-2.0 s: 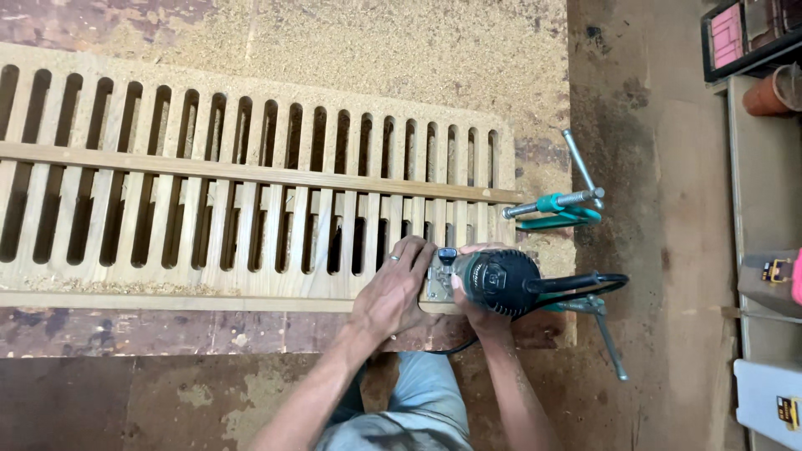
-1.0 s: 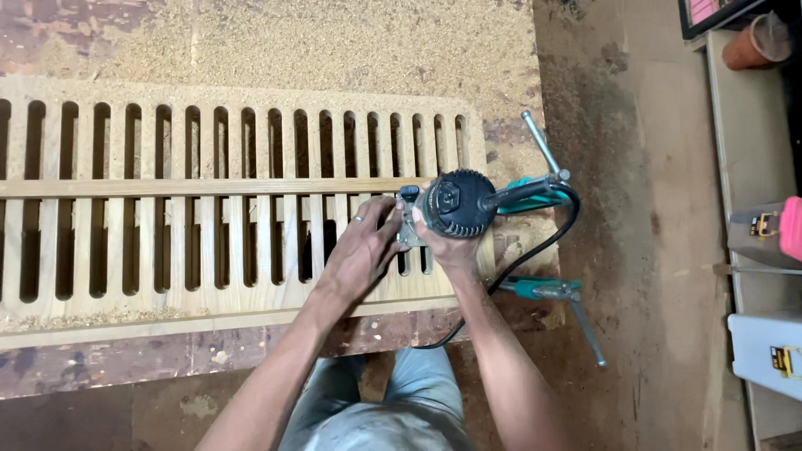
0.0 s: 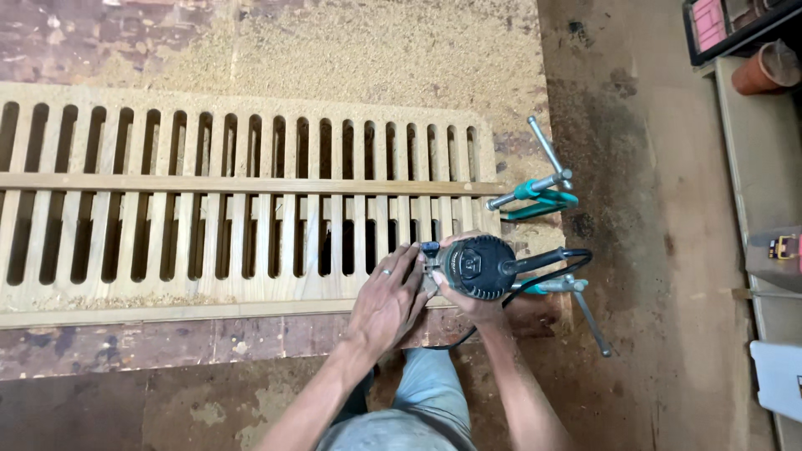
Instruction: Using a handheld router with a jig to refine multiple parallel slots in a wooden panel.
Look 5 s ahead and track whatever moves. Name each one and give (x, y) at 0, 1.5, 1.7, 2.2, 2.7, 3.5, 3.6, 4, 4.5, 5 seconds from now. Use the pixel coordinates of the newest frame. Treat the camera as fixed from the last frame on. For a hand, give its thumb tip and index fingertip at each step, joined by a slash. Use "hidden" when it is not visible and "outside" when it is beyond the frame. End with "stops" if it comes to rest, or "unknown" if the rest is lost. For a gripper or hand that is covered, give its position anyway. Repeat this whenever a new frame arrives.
teal and black handheld trim router: (470, 267) (465, 239) (463, 217) (460, 190) (453, 181) (462, 175) (460, 177) (462, 180) (465, 186) (477, 213)
left hand: (433, 293)/(422, 262) (432, 286)/(427, 257) (423, 274)/(416, 248) (415, 263)/(408, 239) (427, 263)/(418, 239) (450, 249)/(440, 231) (457, 254)/(445, 234) (454, 259)/(441, 235) (449, 267)/(435, 239) (447, 279)/(438, 245)
right hand: (430, 272)/(445, 248) (430, 246)/(437, 231) (427, 223)/(453, 202) (430, 195)/(449, 195) (419, 176)/(448, 160) (436, 166)/(449, 160) (433, 169)/(446, 164) (436, 178)/(452, 176) (428, 191)/(461, 185) (439, 217)/(473, 218)

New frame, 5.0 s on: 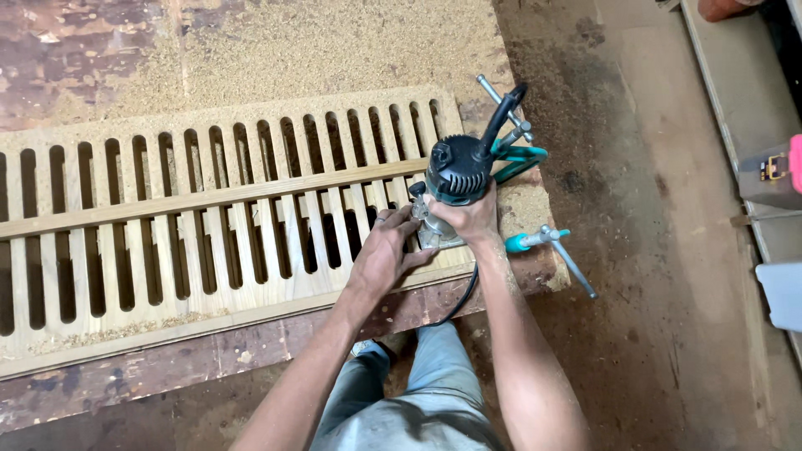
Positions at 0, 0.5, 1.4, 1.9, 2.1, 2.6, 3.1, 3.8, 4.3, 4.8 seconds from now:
teal and black handheld trim router: (454, 183) (464, 200) (461, 182) (464, 180) (466, 180) (470, 193) (475, 206) (469, 199) (468, 207) (470, 212)
left hand: (435, 253)/(422, 223) (433, 254)/(422, 224) (428, 228)/(416, 196) (431, 226)/(420, 196) (431, 227)/(420, 196) (447, 268)/(421, 210) (452, 286)/(425, 217) (465, 274)/(457, 280) (425, 254)/(419, 200) (433, 254)/(428, 210)
right hand: (418, 194)/(450, 188) (424, 192)/(436, 193) (425, 194)/(434, 168) (432, 196)/(491, 167) (425, 193)/(479, 175) (438, 205)/(478, 192) (437, 217)/(482, 200) (442, 211)/(494, 180) (432, 214)/(490, 188) (431, 232)/(500, 176)

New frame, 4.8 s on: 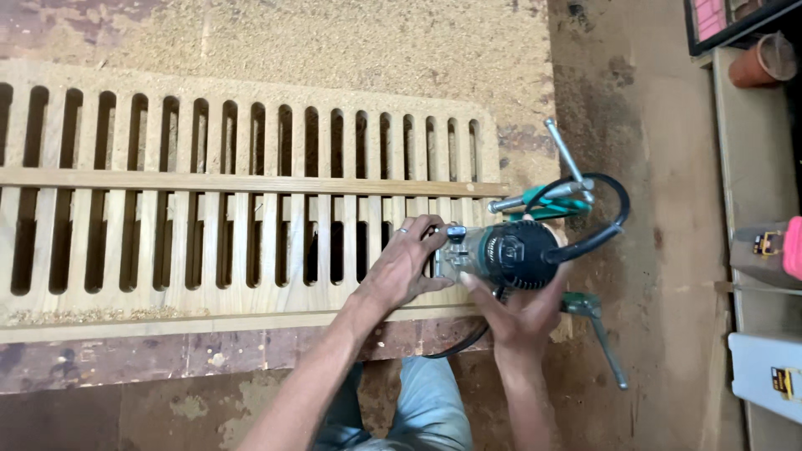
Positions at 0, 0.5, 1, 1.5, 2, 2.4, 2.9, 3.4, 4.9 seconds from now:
teal and black handheld trim router: (501, 254) (507, 261) (512, 276) (513, 282) (506, 271) (505, 271) (516, 280) (515, 288) (500, 256)
left hand: (447, 285)/(451, 237) (465, 328)/(451, 226) (458, 328)/(450, 238) (458, 331)/(451, 241) (451, 330)/(438, 284) (503, 345)/(503, 301) (443, 303)/(447, 247) (438, 298)/(449, 251) (456, 304)/(436, 232)
right hand: (461, 272)/(549, 228) (481, 264)/(530, 226) (483, 278)/(533, 242) (483, 281)/(533, 246) (491, 278)/(541, 243) (492, 275)/(540, 241) (492, 283)/(539, 249) (487, 290)/(536, 256) (474, 255)/(535, 227)

